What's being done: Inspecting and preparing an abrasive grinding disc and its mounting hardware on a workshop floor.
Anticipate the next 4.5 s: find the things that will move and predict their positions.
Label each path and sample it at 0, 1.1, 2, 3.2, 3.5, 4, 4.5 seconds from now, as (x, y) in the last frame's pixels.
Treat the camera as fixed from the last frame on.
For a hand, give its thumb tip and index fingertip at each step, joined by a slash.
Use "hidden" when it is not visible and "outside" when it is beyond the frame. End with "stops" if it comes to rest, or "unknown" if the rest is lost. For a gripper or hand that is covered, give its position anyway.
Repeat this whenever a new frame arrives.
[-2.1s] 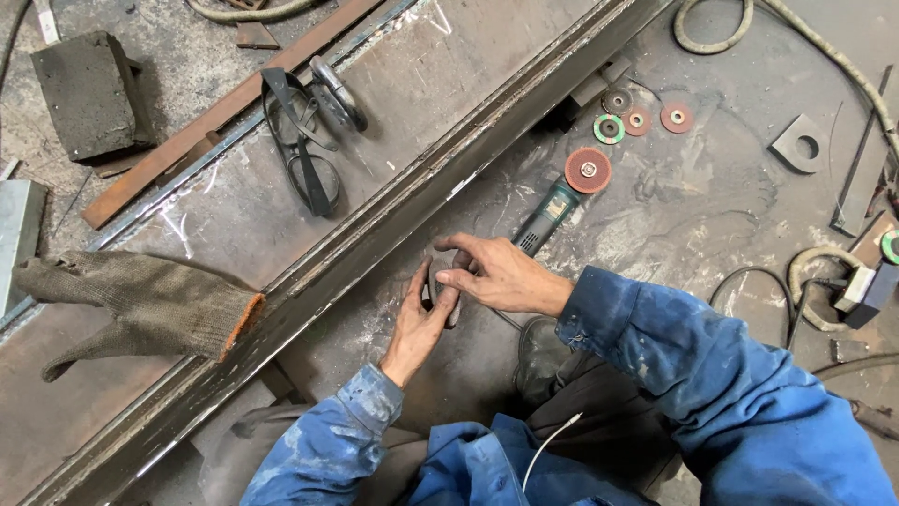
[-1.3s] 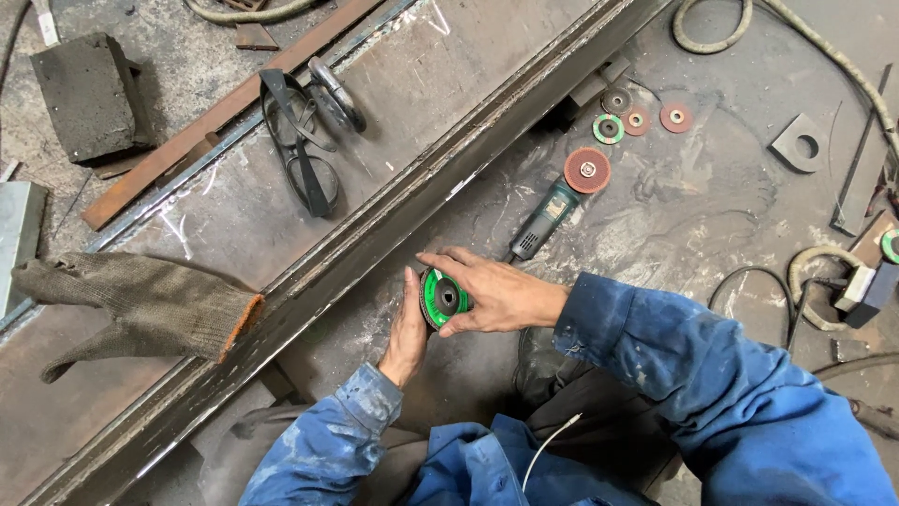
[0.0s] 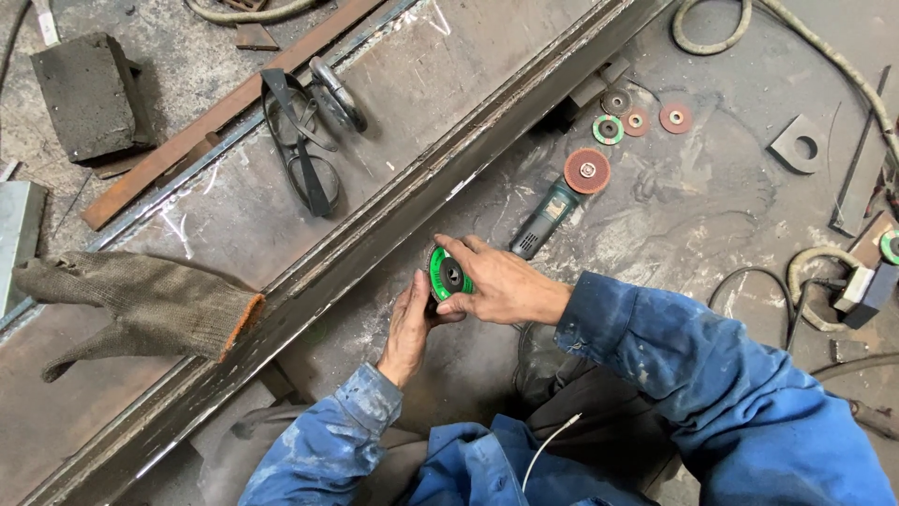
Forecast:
green-backed abrasive disc assembly with metal hub: (449, 278) (448, 269) (454, 283) (443, 294) (443, 301) (446, 290) (450, 290)
left hand: (416, 272)/(451, 274) (417, 279)/(452, 260) (444, 291)/(461, 288) (439, 295)/(451, 296) (438, 289)/(448, 288) (413, 284)/(451, 288) (414, 288)/(455, 294)
right hand: (442, 314)/(440, 233) (438, 276)/(451, 225) outside outside (458, 333)/(440, 244) (448, 334)/(429, 251) (445, 322)/(449, 243)

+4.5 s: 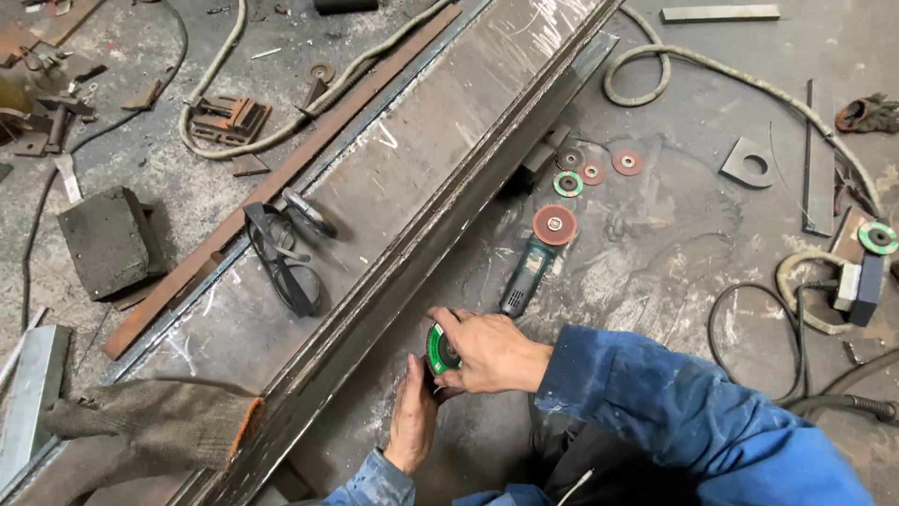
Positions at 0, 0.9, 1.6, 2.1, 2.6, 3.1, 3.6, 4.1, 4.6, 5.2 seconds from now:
left hand: (410, 355)/(452, 354) (419, 356)/(448, 354) (427, 355)/(451, 353) (419, 351)/(448, 345) (419, 351)/(447, 344) (420, 350)/(447, 344) (419, 350)/(447, 340) (419, 350)/(445, 344) (406, 349)/(435, 335) (425, 358)/(424, 326)
right hand: (443, 384)/(436, 307) (441, 383)/(435, 310) (442, 392)/(428, 309) (442, 395)/(424, 310) (442, 394)/(425, 309) (445, 392)/(425, 309) (438, 389)/(431, 308) (436, 380)/(427, 306) (443, 401)/(418, 321) (451, 413)/(420, 326)

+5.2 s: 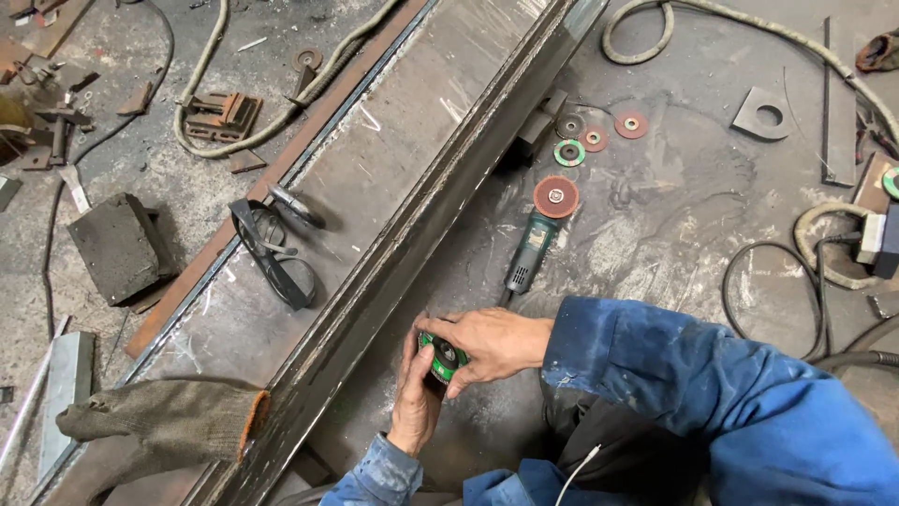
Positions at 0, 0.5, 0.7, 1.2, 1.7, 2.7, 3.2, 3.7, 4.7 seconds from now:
green-backed abrasive disc assembly with metal hub: (442, 357) (441, 348) (437, 341) (439, 347) (439, 343) (442, 352) (436, 339) (439, 333) (444, 349)
left hand: (426, 347)/(427, 316) (417, 343)/(435, 318) (404, 342)/(434, 317) (405, 341)/(427, 314) (414, 343)/(421, 314) (420, 337)/(428, 320) (413, 338)/(433, 319) (419, 342)/(428, 314) (439, 351)/(426, 327)
right hand: (455, 400)/(420, 316) (447, 390)/(421, 311) (445, 384)/(414, 302) (455, 388)/(407, 316) (451, 391)/(412, 308) (452, 397)/(415, 310) (452, 374)/(408, 308) (446, 376)/(413, 297) (460, 333)/(427, 302)

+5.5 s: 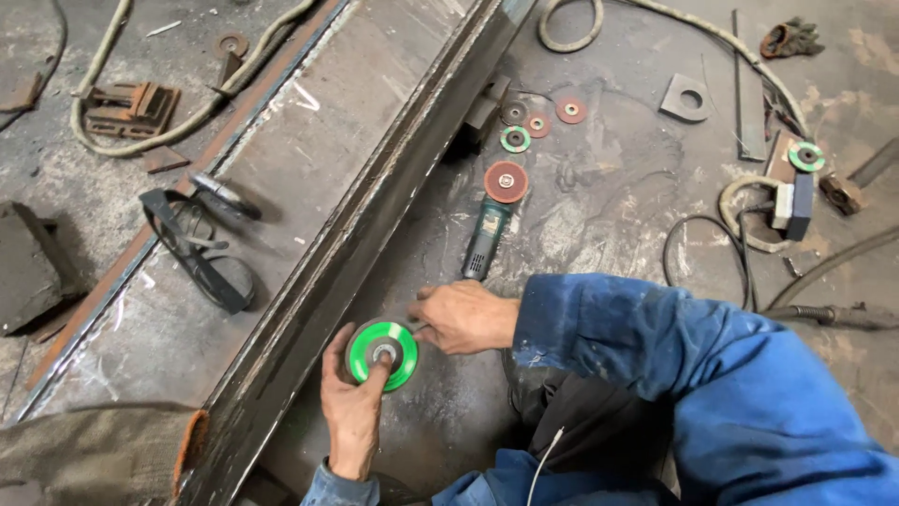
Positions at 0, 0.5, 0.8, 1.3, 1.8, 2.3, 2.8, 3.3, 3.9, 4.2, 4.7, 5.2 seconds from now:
green-backed abrasive disc assembly with metal hub: (382, 356) (388, 358) (380, 356) (380, 364) (362, 358) (377, 362) (362, 358) (376, 363) (367, 359) (367, 359) (382, 364) (389, 370)
left hand: (389, 358)/(356, 327) (388, 361)/(356, 329) (380, 361)/(349, 330) (383, 367)/(351, 332) (370, 364)/(338, 331) (375, 365)/(344, 331) (369, 364)/(338, 331) (376, 365)/(344, 331) (373, 364)/(341, 331) (373, 365)/(342, 331) (383, 366)/(354, 332) (391, 368)/(366, 336)
right hand: (420, 344)/(409, 319) (416, 357)/(381, 319) (415, 357)/(386, 317) (414, 362)/(396, 329) (408, 358)/(400, 337) (407, 362)/(380, 324) (410, 360)/(421, 341) (405, 363)/(381, 322) (409, 358)/(411, 332) (409, 360)/(409, 337) (410, 363)/(385, 324) (411, 361)/(410, 337)

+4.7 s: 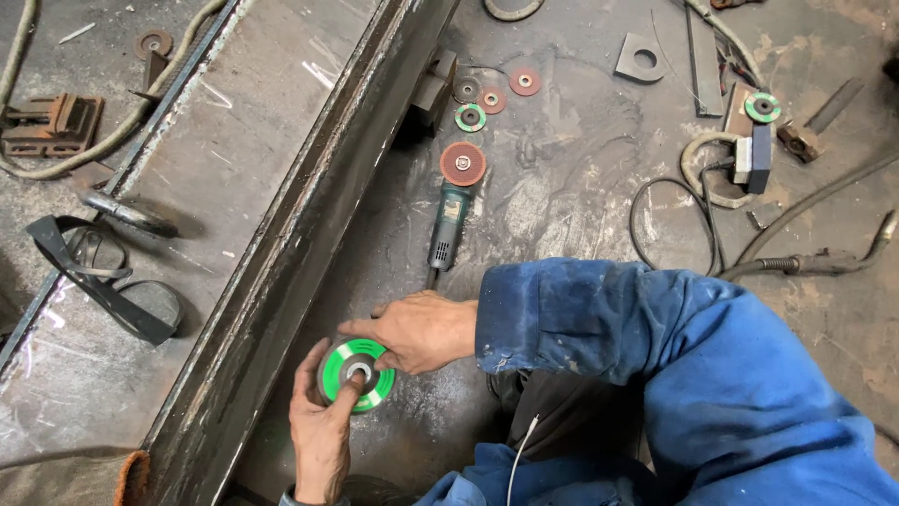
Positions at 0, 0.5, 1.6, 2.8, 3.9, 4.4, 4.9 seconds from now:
green-backed abrasive disc assembly with metal hub: (355, 374) (364, 378) (377, 380) (369, 365) (366, 377) (369, 394) (364, 386)
left hand: (357, 376)/(325, 344) (365, 377)/(338, 346) (375, 382)/(354, 349) (396, 385)/(349, 353) (348, 391)/(351, 350) (326, 397)/(354, 361) (357, 399)/(345, 356)
right hand: (383, 370)/(355, 333) (385, 367)/(383, 343) (379, 372)/(350, 345) (355, 374)/(356, 348) (391, 415)/(331, 346) (398, 426)/(330, 367) (379, 437)/(330, 361)

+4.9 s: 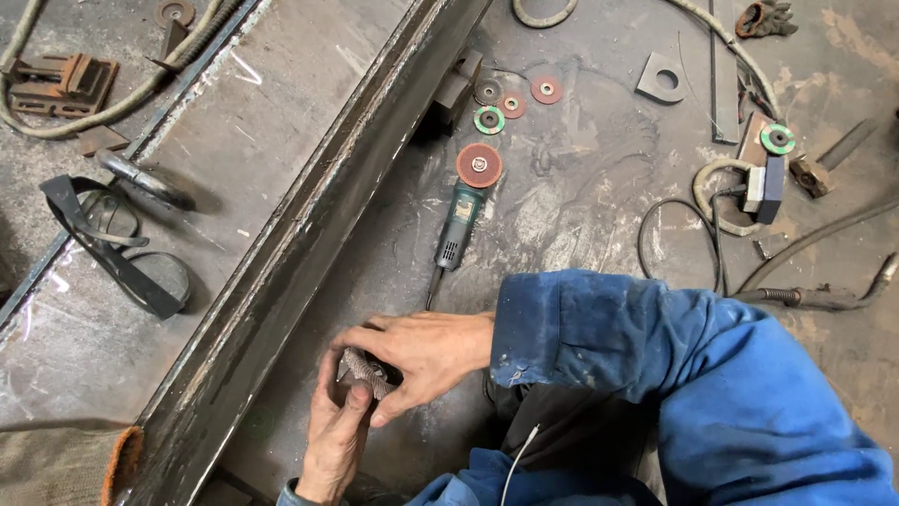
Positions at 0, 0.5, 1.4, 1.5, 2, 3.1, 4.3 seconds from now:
green-backed abrasive disc assembly with metal hub: (367, 374) (376, 379) (369, 382) (368, 383) (378, 386) (373, 331) (379, 337)
left hand: (358, 386)/(347, 342) (343, 383)/(354, 351) (361, 390)/(355, 343) (363, 390)/(358, 340) (362, 404)/(370, 343) (381, 361)/(346, 302) (373, 329)/(371, 326)
right hand: (381, 426)/(336, 346) (385, 425)/(346, 352) (384, 432)/(334, 348) (384, 430)/(334, 353) (389, 426)/(351, 361) (382, 388)/(328, 286) (392, 381)/(337, 287)

